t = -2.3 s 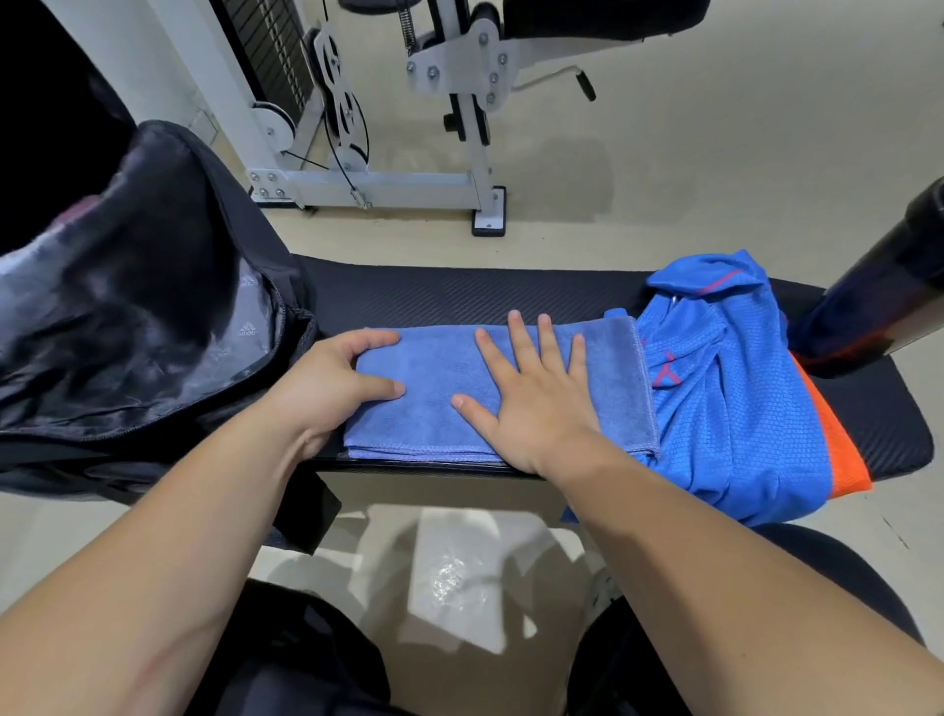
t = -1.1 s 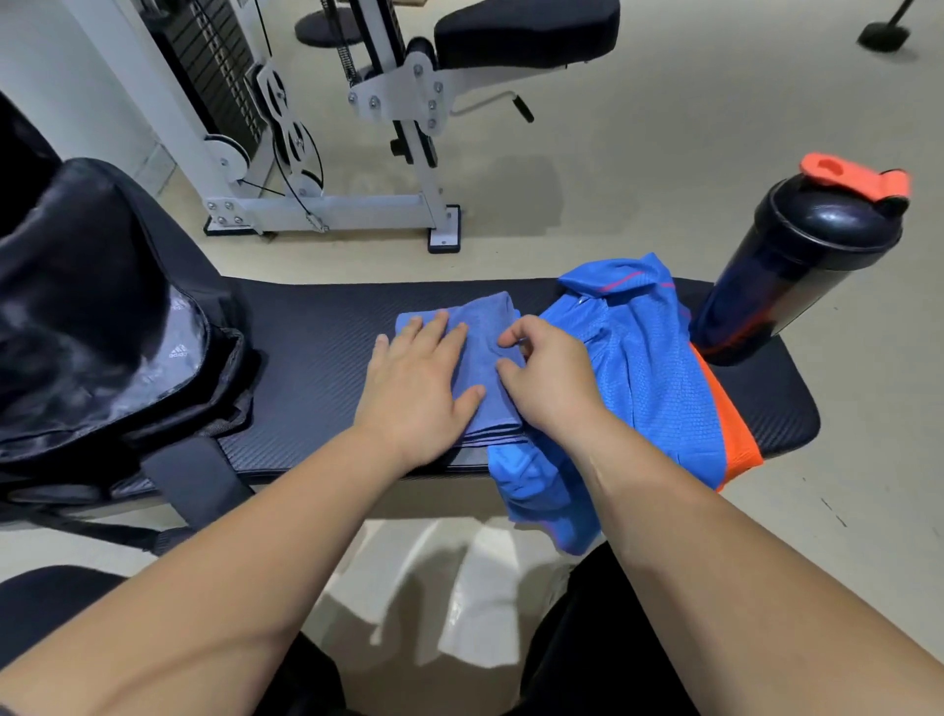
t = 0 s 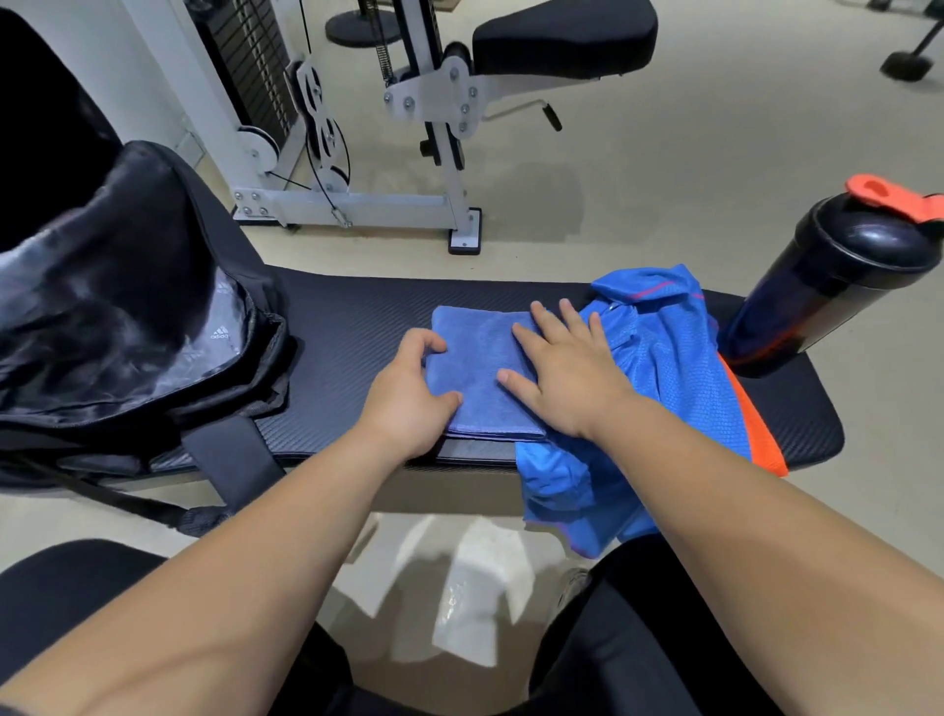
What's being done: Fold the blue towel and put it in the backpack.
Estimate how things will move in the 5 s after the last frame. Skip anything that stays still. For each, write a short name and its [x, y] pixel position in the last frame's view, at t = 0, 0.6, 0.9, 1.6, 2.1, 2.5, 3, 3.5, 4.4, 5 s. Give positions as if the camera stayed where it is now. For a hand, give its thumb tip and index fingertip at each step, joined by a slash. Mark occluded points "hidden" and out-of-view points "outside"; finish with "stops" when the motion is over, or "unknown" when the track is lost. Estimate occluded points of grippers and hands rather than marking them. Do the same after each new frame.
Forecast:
light blue towel: [490, 372] [406, 406] [403, 406] [412, 363] [402, 373] [425, 381] [434, 395] [400, 419] outside outside
black backpack: [125, 295] [125, 295] [125, 295] [125, 295] [125, 295] [125, 295] [125, 295] [125, 295] outside [78, 288]
left hand: [458, 393]/[444, 351] [369, 376]/[407, 327] [390, 420]/[402, 344] [395, 385]/[395, 344] [394, 444]/[381, 358] [436, 372]/[435, 319] [428, 402]/[426, 331] [399, 427]/[434, 370] outside outside/[13, 82]
right hand: [500, 369]/[517, 318] [451, 376]/[480, 301] [434, 410]/[427, 337] [438, 396]/[445, 336] [422, 462]/[432, 375] [442, 446]/[432, 386] [452, 388]/[448, 336] [437, 355]/[431, 287] [113, 292]/[102, 261] [299, 308]/[303, 297]

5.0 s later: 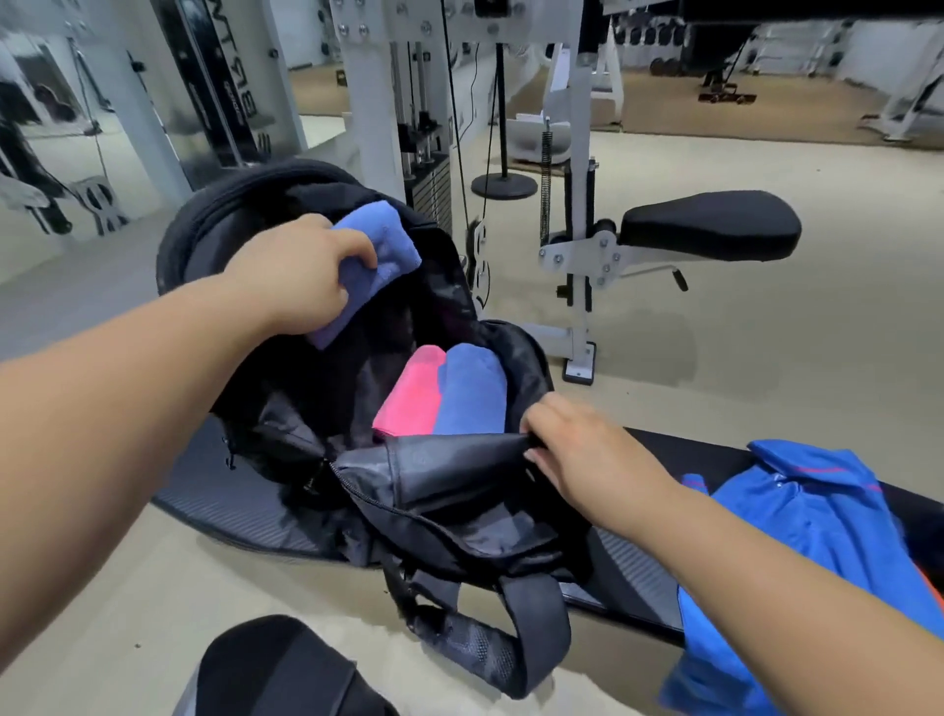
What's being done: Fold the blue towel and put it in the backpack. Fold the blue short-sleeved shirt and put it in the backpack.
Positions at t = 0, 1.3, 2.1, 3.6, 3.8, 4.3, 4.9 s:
light blue towel: [369, 263] [428, 376] [428, 364] stops
blue short-sleeved shirt: [804, 539] [804, 539] [804, 539] [858, 606] [871, 620] [831, 624] [781, 627]
black backpack: [376, 406] [398, 421] [392, 411] [480, 454] stops
left hand: [342, 291]/[380, 268] [426, 400]/[433, 346] [541, 454]/[560, 389] [744, 575]/[728, 512] [737, 556]/[719, 530] [567, 495]/[577, 492] [686, 579]/[650, 535]
right hand: [527, 448]/[531, 439] [523, 452]/[527, 443] [493, 497]/[554, 378] [768, 553]/[797, 520] [792, 568]/[817, 535] [746, 556]/[755, 522] [723, 580]/[732, 529]

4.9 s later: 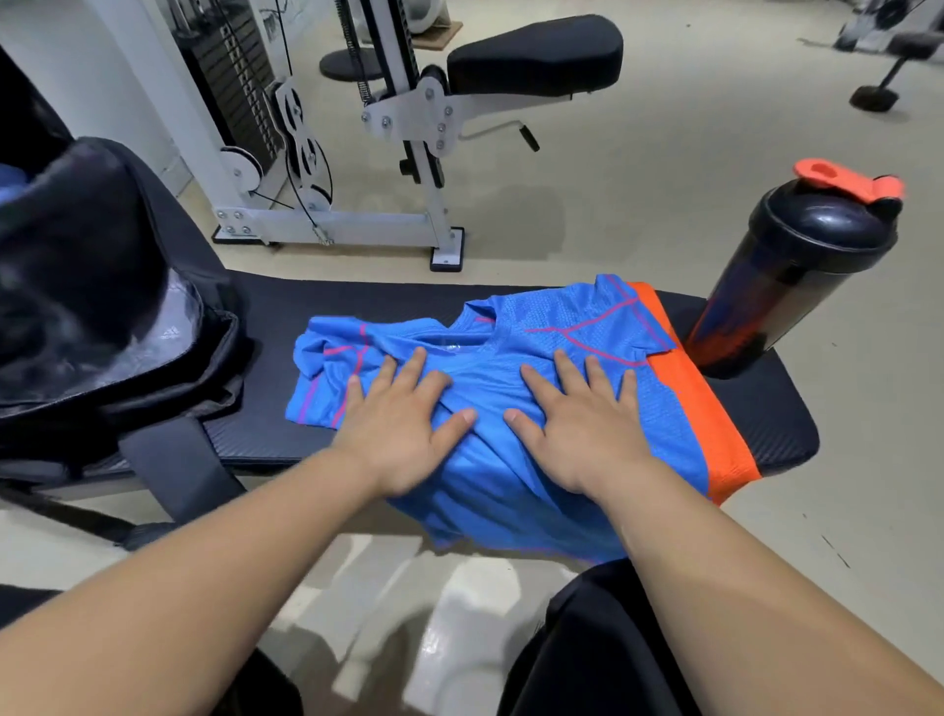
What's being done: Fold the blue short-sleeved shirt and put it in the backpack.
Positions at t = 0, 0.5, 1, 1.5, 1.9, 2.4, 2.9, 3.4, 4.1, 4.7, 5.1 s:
blue short-sleeved shirt: [487, 421] [432, 411] [427, 414] [427, 405] [429, 404] [427, 391] [410, 385] [408, 397] [444, 383] [414, 386] [420, 387]
left hand: [471, 414]/[451, 384] [411, 413]/[385, 343] [502, 407]/[494, 345] [471, 410]/[452, 347] [498, 389]/[473, 329] [498, 389]/[473, 327] [480, 400]/[460, 332] [463, 382]/[436, 320] [514, 364]/[490, 308] [310, 340]/[285, 330] [292, 321]/[290, 315]
right hand: [509, 407]/[528, 360] [484, 409]/[513, 358] [613, 354]/[628, 333] [569, 366]/[613, 357] [587, 343]/[616, 334] [584, 319]/[600, 309] [482, 362]/[490, 293] [467, 376]/[485, 323] [502, 328]/[528, 290] [406, 353]/[431, 297] [361, 394]/[378, 344]

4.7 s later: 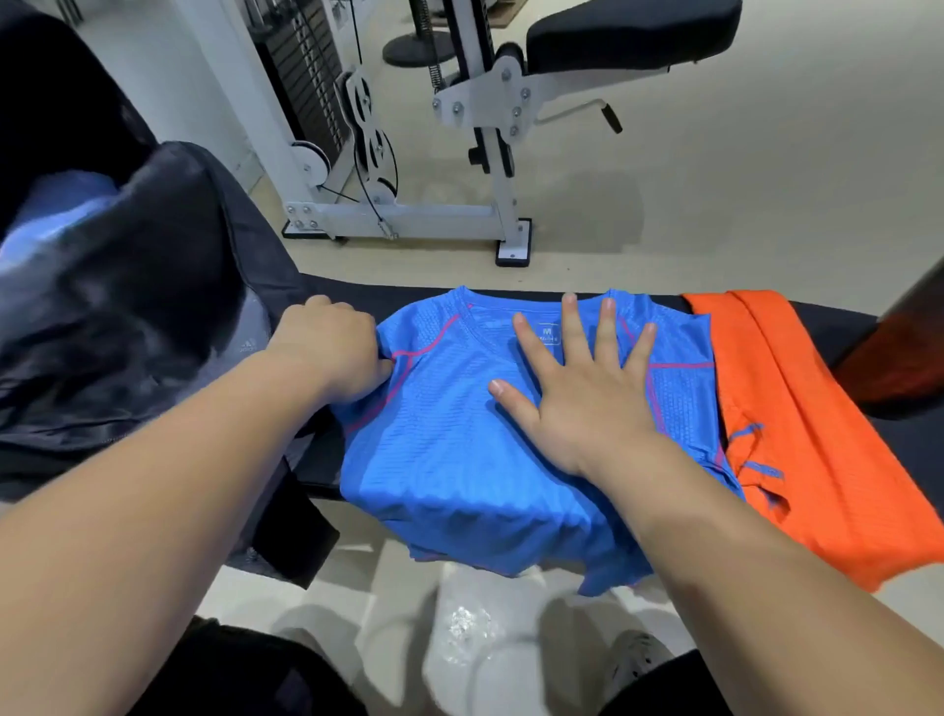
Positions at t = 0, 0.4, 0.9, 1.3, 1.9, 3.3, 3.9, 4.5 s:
blue short-sleeved shirt: [524, 435] [531, 437] [528, 436] [529, 440] [527, 437] [527, 372] [523, 427] [522, 421]
left hand: [387, 355]/[360, 343] [370, 334]/[368, 329] [347, 344]/[350, 300] [310, 336]/[332, 296] [407, 306]/[417, 264] [418, 202]/[416, 192] [375, 388]/[387, 380] [418, 334]/[411, 301]
right hand: [496, 377]/[522, 311] [445, 423]/[459, 361] [445, 429]/[456, 359] [448, 428]/[457, 361] [640, 328]/[640, 283] [658, 187]/[677, 181] [655, 433]/[657, 404] [628, 338]/[634, 304]

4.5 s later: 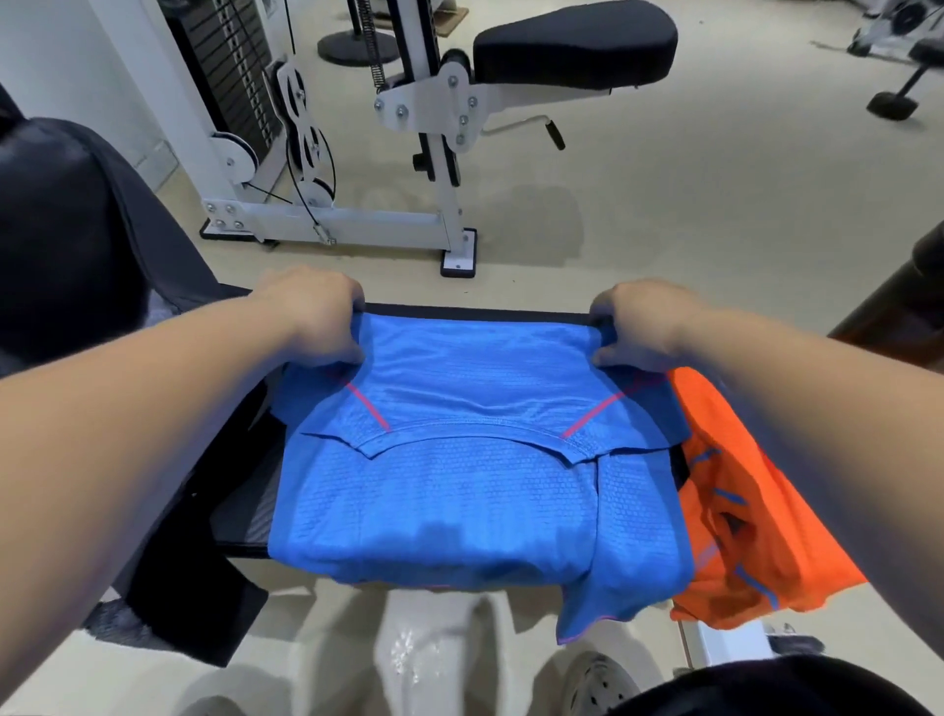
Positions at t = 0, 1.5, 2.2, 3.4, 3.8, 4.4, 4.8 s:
blue short-sleeved shirt: [479, 450] [476, 456] [469, 378] [474, 388] [451, 438] [465, 441] [488, 437]
left hand: [363, 357]/[354, 320] [393, 339]/[384, 306] [392, 261]/[385, 261] [437, 399]/[406, 334] [364, 442]/[345, 399] [366, 419]/[354, 397] [352, 419]/[360, 364]
right hand: [588, 361]/[591, 325] [565, 338]/[574, 316] [575, 270]/[597, 270] [512, 401]/[541, 336] [503, 430]/[528, 350] [459, 450]/[473, 375] [457, 448]/[475, 370]

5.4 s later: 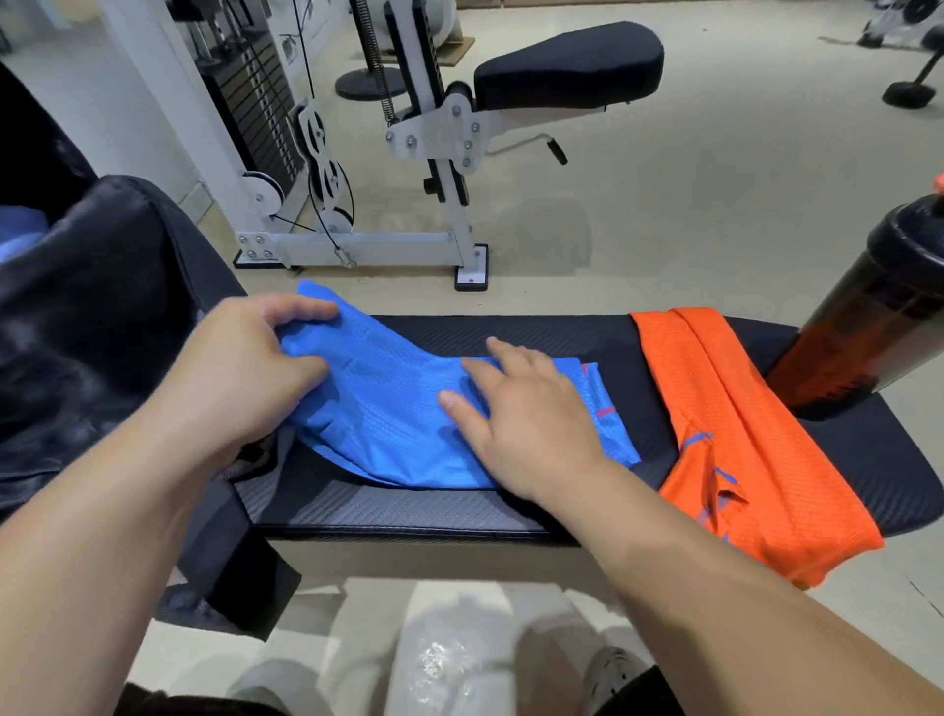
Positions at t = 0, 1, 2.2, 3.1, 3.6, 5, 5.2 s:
blue short-sleeved shirt: [435, 410] [544, 416] [506, 436] [507, 451] [510, 366] [486, 433] [491, 469]
left hand: [314, 366]/[345, 314] [550, 424]/[522, 359] [507, 435]/[473, 403] [495, 443]/[478, 383] [480, 390]/[458, 368] [484, 471]/[476, 376] [486, 496]/[490, 413]
right hand: [445, 389]/[464, 358] [588, 380]/[597, 343] [534, 407]/[560, 347] [526, 443]/[524, 354] [519, 410]/[538, 368] [505, 433]/[503, 367] [514, 465]/[499, 421]

